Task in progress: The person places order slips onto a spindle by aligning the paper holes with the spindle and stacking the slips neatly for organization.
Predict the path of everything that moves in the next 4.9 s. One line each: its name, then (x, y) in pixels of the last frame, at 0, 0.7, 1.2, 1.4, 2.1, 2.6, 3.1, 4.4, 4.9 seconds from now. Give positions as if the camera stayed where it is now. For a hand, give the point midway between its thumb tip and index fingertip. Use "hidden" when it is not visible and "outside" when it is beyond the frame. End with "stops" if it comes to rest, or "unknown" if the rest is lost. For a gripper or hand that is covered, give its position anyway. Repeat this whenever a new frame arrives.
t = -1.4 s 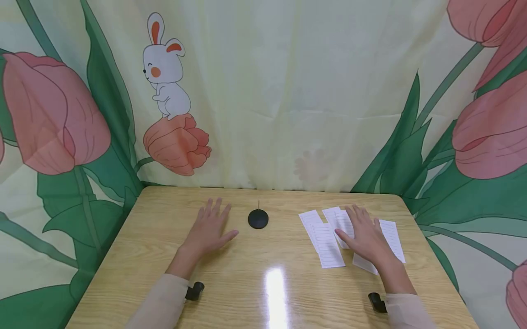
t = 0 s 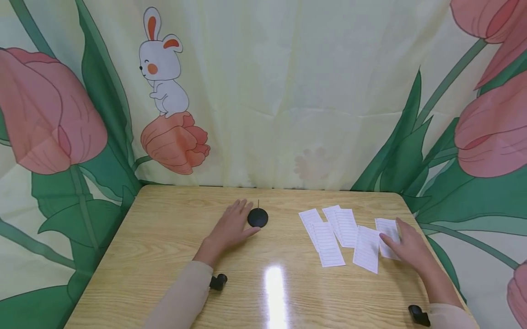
white printed order slip: (388, 238) (388, 237) (388, 237) (389, 237) (390, 235) (388, 235) (394, 230) (363, 198) (338, 195)
left hand: (258, 216) (261, 218) (261, 218) (261, 218) (262, 218) (262, 218) (262, 218) (256, 205) (259, 195)
right hand: (395, 227) (402, 243) (403, 247) (403, 248) (402, 247) (404, 245) (413, 236) (378, 202) (354, 198)

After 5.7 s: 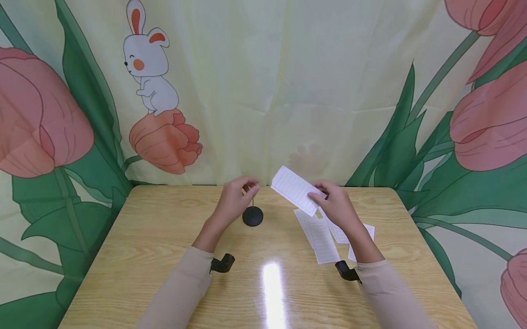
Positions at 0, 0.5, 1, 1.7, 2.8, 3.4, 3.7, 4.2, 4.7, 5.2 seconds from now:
white printed order slip: (297, 190) (285, 192) (280, 192) (277, 197) stops
left hand: (262, 186) (261, 186) (259, 187) (255, 192) (255, 196) (254, 197) (254, 197) (255, 193) (255, 195) (253, 197)
right hand: (313, 192) (300, 192) (295, 193) (291, 196) stops

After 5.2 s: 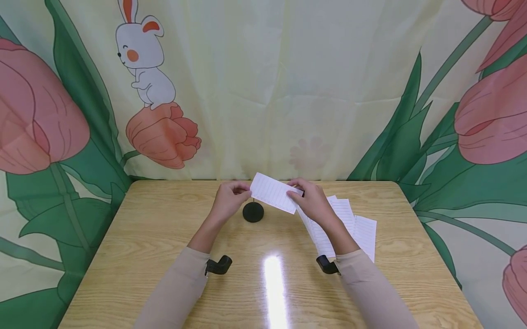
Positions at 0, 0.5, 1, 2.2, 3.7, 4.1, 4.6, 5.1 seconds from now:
white printed order slip: (275, 193) (275, 194) (275, 196) (271, 214) (270, 223) stops
left hand: (254, 193) (254, 193) (255, 193) (255, 205) (253, 206) (253, 208) stops
right hand: (290, 190) (290, 191) (289, 194) (284, 215) (295, 219) (324, 217) (355, 224) (377, 240)

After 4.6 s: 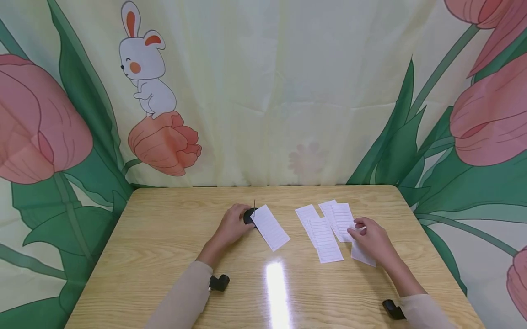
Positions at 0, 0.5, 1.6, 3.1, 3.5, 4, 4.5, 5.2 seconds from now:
white printed order slip: (361, 251) (364, 242) (365, 241) (365, 231) (354, 220) (337, 205) (314, 201) (286, 198)
left hand: (255, 217) (254, 217) (254, 217) (254, 217) (254, 217) (250, 210) (252, 202) (258, 191)
right hand: (355, 228) (378, 243) (382, 250) (384, 236) (375, 223) (356, 208) (331, 201) (307, 199)

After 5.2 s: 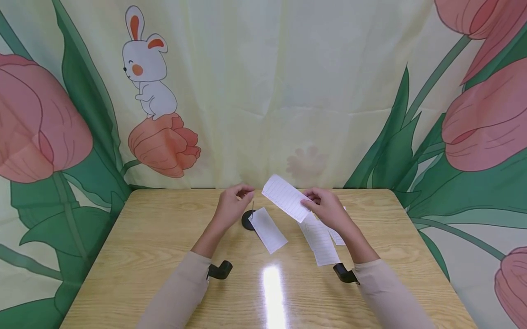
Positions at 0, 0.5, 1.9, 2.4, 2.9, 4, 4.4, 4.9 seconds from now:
white printed order slip: (287, 198) (277, 202) (276, 204) (275, 205) (275, 207) (270, 226) (269, 229) (268, 231)
left hand: (257, 193) (256, 195) (256, 199) (255, 200) (255, 202) (254, 212) stops
right hand: (305, 201) (294, 204) (293, 205) (292, 205) (291, 208) (283, 233) stops

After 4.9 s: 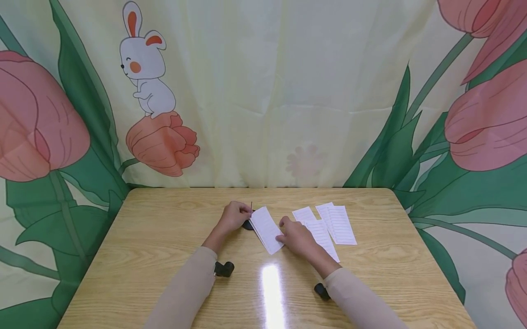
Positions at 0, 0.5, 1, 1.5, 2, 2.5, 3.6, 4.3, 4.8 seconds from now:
white printed order slip: (341, 225) (341, 225) (341, 225) (341, 225) (341, 226) (343, 226) (345, 225) (345, 223) (347, 215)
right hand: (281, 233) (286, 234) (316, 228) (347, 227) (352, 232) (353, 234) (355, 235) (361, 228) (363, 219)

